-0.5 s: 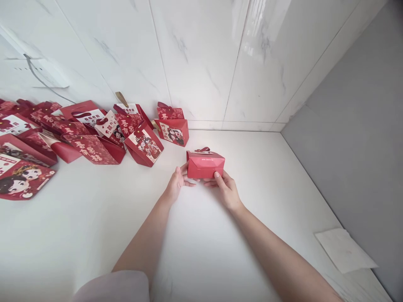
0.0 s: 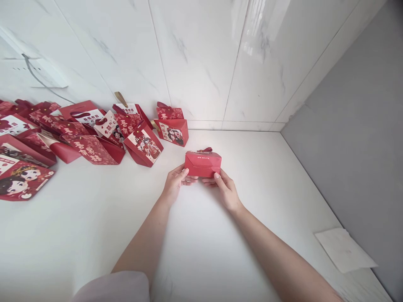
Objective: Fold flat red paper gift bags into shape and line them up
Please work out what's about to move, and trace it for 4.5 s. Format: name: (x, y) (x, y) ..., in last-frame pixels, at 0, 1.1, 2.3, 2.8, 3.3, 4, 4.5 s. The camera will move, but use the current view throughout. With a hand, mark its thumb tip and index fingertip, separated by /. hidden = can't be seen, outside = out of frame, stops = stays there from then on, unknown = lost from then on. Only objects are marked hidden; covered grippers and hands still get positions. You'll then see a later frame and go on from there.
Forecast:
red gift bag with white flap and ribbon loop: (203, 164) (208, 168) (204, 164) (205, 159) (205, 156) (197, 166) (204, 171)
left hand: (188, 168)/(193, 164) (185, 166)/(194, 172) (198, 176)/(200, 176) (200, 177)/(197, 176) (194, 173)/(195, 162) (194, 175)/(197, 162) (184, 175)/(191, 158)
right hand: (216, 172)/(208, 168) (219, 171)/(217, 169) (212, 176)/(217, 166) (209, 179)/(219, 163) (205, 187)/(211, 165) (202, 193)/(211, 166) (209, 181)/(222, 160)

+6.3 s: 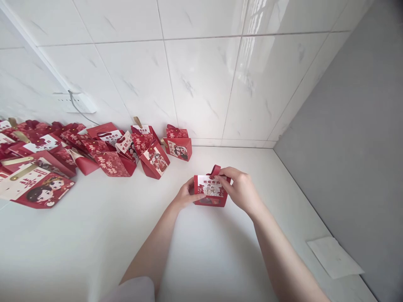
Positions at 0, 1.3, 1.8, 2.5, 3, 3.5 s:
red gift bag with white flap and ribbon loop: (210, 190) (213, 193) (213, 194) (213, 199) (215, 193) (205, 188)
left hand: (205, 196)/(203, 181) (204, 182)/(202, 176) (212, 186)/(212, 186) (210, 188)/(205, 195) (206, 181)/(213, 181) (211, 204)/(210, 191)
right hand: (220, 176)/(216, 180) (223, 183)/(219, 184) (219, 190)/(219, 191) (218, 191)/(222, 196) (223, 185)/(218, 187) (215, 209)/(210, 214)

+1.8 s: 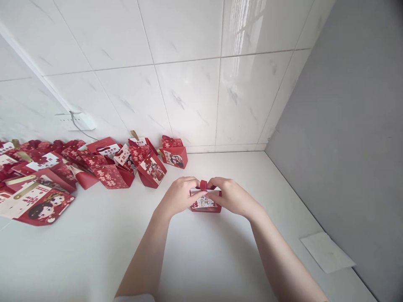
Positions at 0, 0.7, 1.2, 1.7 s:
red gift bag with white flap and ribbon loop: (206, 199) (206, 203) (207, 198) (198, 194)
left hand: (205, 191)/(205, 191) (202, 193)/(199, 200) (198, 187)/(205, 186) (204, 208)/(203, 196)
right hand: (210, 194)/(211, 195) (210, 195)/(213, 199) (213, 189)/(209, 192) (209, 213)/(205, 218)

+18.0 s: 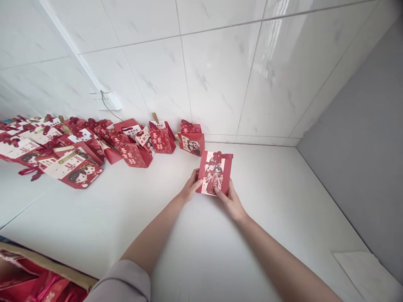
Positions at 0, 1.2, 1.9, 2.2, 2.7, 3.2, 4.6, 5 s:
left hand: (203, 179)/(205, 170) (201, 180)/(207, 174) (198, 174)/(205, 177) (198, 172)/(206, 174) unknown
right hand: (217, 187)/(219, 172) (227, 181)/(221, 175) (226, 181)/(222, 174) (225, 181)/(222, 175) (224, 180)/(222, 175) (228, 181)/(226, 173) (224, 193)/(232, 176) (227, 184)/(229, 179)

